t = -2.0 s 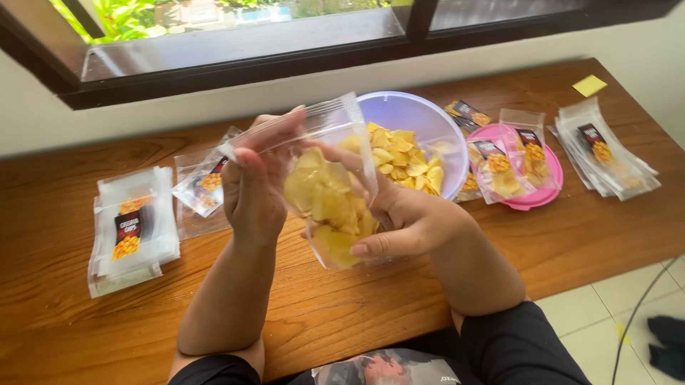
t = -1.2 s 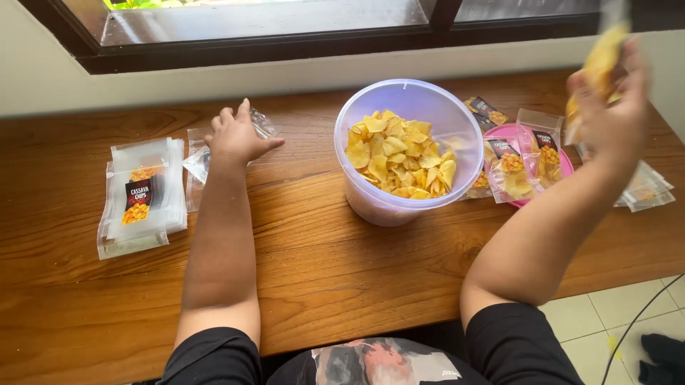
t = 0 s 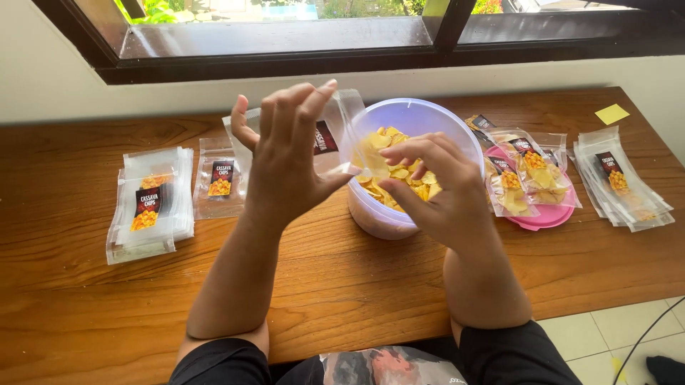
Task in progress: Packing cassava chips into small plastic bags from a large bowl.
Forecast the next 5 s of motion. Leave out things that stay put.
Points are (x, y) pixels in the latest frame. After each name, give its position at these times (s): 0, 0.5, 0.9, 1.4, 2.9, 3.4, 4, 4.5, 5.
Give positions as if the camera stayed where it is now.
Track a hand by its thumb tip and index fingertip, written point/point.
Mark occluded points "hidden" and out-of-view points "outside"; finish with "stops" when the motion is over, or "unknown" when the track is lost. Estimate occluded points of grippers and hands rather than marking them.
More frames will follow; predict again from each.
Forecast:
clear zip bag with cassava chips label: (310, 140) (311, 161) (317, 160) (317, 159) (279, 159) (310, 153) (342, 155) (321, 139) (324, 148)
yellow cassava chip: hidden hidden hidden hidden hidden (421, 135) (388, 146) hidden hidden
left hand: (370, 167)/(328, 90) (381, 148)/(370, 109) (389, 199)/(396, 126) (382, 190)/(388, 142) (333, 202)/(297, 112) (360, 185)/(343, 110) (379, 190)/(367, 114) (368, 166)/(329, 91) (376, 185)/(351, 105)
right hand: (380, 178)/(386, 158) (372, 168)/(369, 166) (389, 176)/(389, 189) (389, 223)/(382, 167) (367, 164)/(368, 160) (429, 140)/(429, 137) (406, 149)/(403, 141) (397, 215)/(372, 179) (405, 179)/(412, 173)

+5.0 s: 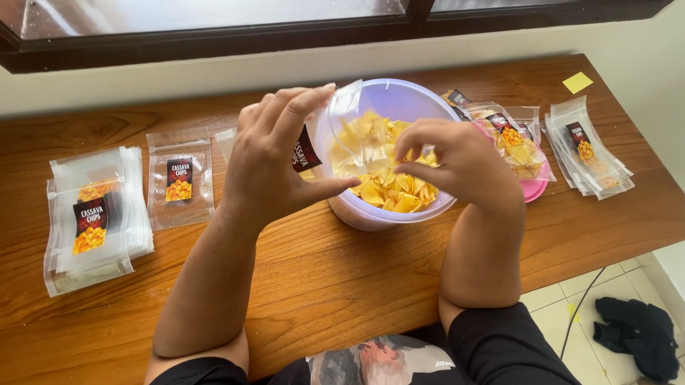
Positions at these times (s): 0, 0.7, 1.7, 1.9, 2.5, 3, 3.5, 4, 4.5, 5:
clear zip bag with cassava chips label: (301, 145) (289, 131) (222, 131) (236, 131) (260, 133) (298, 150) (318, 149) (320, 152) (312, 148) (286, 136)
pinch of curled cassava chips: hidden hidden hidden hidden (350, 143) (430, 100) (384, 117) (390, 125) (347, 153) (326, 138)
left hand: (364, 184)/(330, 93) (335, 158)/(281, 78) (261, 190)/(197, 57) (278, 195)/(208, 59) (299, 191)/(245, 70) (353, 183)/(325, 94) (367, 181)/(339, 99) (377, 181)/(344, 101) (374, 186)/(326, 89) (351, 173)/(302, 73)
right hand: (392, 171)/(399, 164) (404, 137)/(423, 118) (375, 156)/(353, 111) (373, 163)/(353, 132) (347, 156)/(350, 144) (425, 117)/(437, 97) (391, 121)/(399, 121) (392, 133)/(406, 125) (435, 126)/(433, 82) (397, 195)/(371, 141)

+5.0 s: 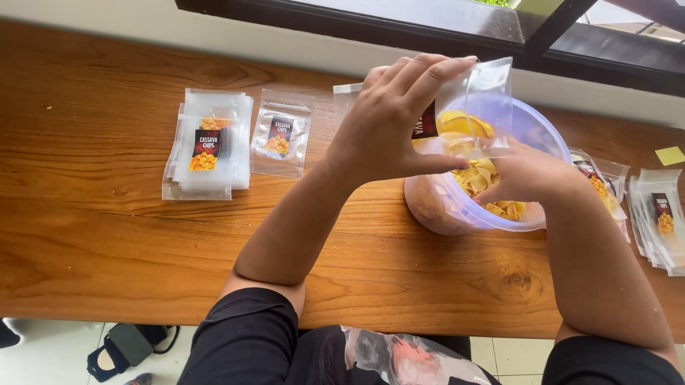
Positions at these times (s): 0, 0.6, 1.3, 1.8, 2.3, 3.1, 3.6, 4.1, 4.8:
clear zip bag with cassava chips label: (428, 115) (431, 122) (430, 131) (449, 139) (453, 146) (447, 130) (447, 138) (446, 143) (450, 139)
pinch of curled cassava chips: (464, 126) (464, 134) (461, 141) hidden hidden hidden hidden hidden hidden
large yellow cassava chip: hidden hidden (546, 129) (504, 141) (478, 147) hidden hidden hidden hidden
pinch of pale cassava chips: hidden hidden hidden hidden hidden hidden hidden (525, 115) (509, 124)
left hand: (471, 164)/(471, 64) (469, 172)/(472, 74) (464, 179)/(471, 90) (482, 187)/(487, 102) (489, 191)/(499, 118) (479, 174)/(480, 88) (474, 180)/(482, 98) (480, 184)/(480, 106) (484, 175)/(477, 100)
right hand: (476, 203)/(463, 148) (486, 196)/(489, 173) (553, 125)/(570, 118) (509, 134)/(533, 139) (499, 168)/(471, 146) (464, 198)/(475, 182) (486, 169)/(477, 169) (528, 128)/(540, 126) (517, 140)/(521, 133)

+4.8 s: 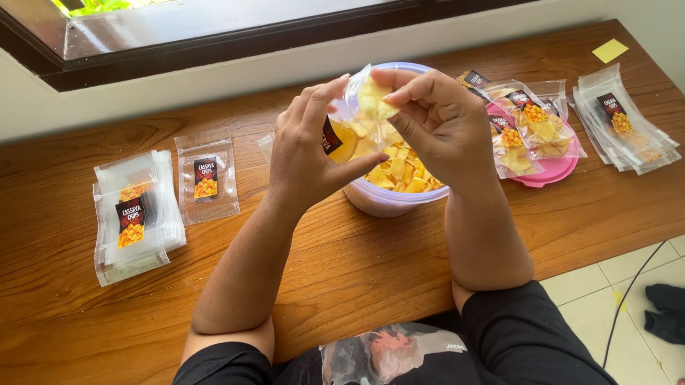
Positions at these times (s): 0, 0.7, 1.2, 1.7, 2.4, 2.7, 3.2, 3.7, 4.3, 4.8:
clear zip bag with cassava chips label: (337, 130) (339, 130) (317, 115) (267, 122) (347, 145) (320, 127) (312, 133) (327, 138) (336, 143) (339, 141)
pinch of pale cassava chips: (376, 99) (410, 94) (439, 89) (423, 108) hidden hidden hidden hidden hidden hidden
small yellow cassava chip: hidden hidden hidden hidden hidden hidden hidden hidden (414, 116) (384, 111)
left hand: (386, 154)/(347, 82) (387, 158)/(350, 84) (360, 140)/(314, 68) (265, 130)/(266, 58) (397, 181)/(380, 107) (363, 142)/(328, 84) (355, 151)/(315, 83) (368, 164)/(332, 92) (375, 172)/(348, 97) (382, 174)/(357, 93)
right hand: (391, 112)/(392, 104) (419, 97)/(421, 93) (446, 93)/(458, 88) (426, 111)/(433, 101) (373, 130)/(386, 135) (411, 109)/(416, 80) (397, 189)/(383, 155) (402, 179)/(390, 149) (415, 108)/(430, 107) (398, 113)/(404, 112)

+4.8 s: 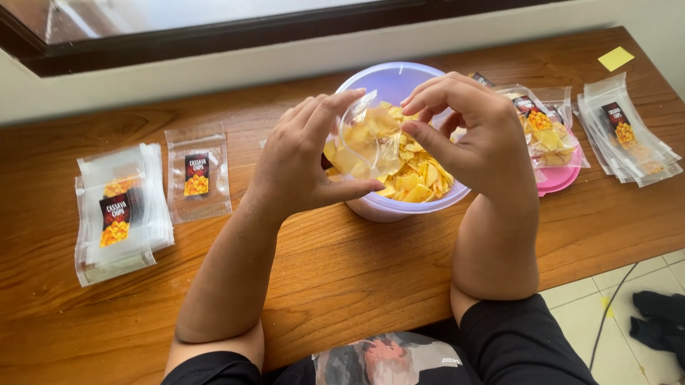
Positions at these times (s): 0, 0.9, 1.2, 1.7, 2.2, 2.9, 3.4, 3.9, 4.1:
clear zip bag with cassava chips label: (340, 148) (325, 139) (329, 140) (342, 141) (351, 143) (331, 130) (307, 139) (305, 142) (317, 146)
round yellow cassava chip: hidden hidden (402, 126) (383, 110) hidden hidden hidden hidden hidden
left hand: (384, 184)/(361, 97) (375, 165)/(344, 83) (376, 168)/(348, 85) (386, 176)/(353, 90) (383, 168)/(353, 85) (373, 158)/(334, 71) (354, 182)/(306, 73) (355, 191)/(308, 81) (363, 192)/(325, 85)
right hand: (404, 121)/(410, 119) (398, 181)/(383, 172) (415, 130)/(416, 125) (390, 126)/(395, 122) (404, 121)/(396, 114) (399, 202)/(387, 171) (405, 197)/(388, 179) (404, 176)/(398, 175) (403, 158)/(399, 154)

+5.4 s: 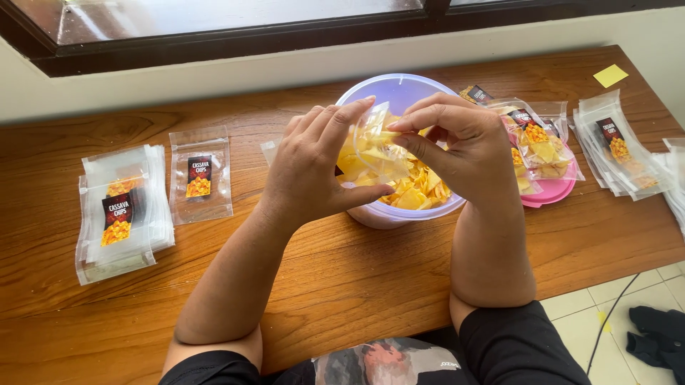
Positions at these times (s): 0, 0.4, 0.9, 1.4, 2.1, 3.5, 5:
clear zip bag with cassava chips label: (348, 153) (349, 152) (347, 145) (289, 133) (309, 148) (346, 155) (354, 163)
yellow cassava chip: (377, 130) (371, 147) hidden hidden hidden hidden hidden
left hand: (393, 189)/(369, 104) (394, 190)/(370, 104) (387, 172)/(356, 100) (326, 146)/(282, 74) (362, 171)/(316, 88) (390, 193)/(367, 110) (389, 203)/(374, 124)
right hand: (394, 136)/(395, 130) (389, 147)/(404, 149) (411, 147)/(402, 121) (390, 183)/(391, 177) (401, 152)/(398, 143) (391, 144)/(402, 137) (396, 153)/(392, 145)

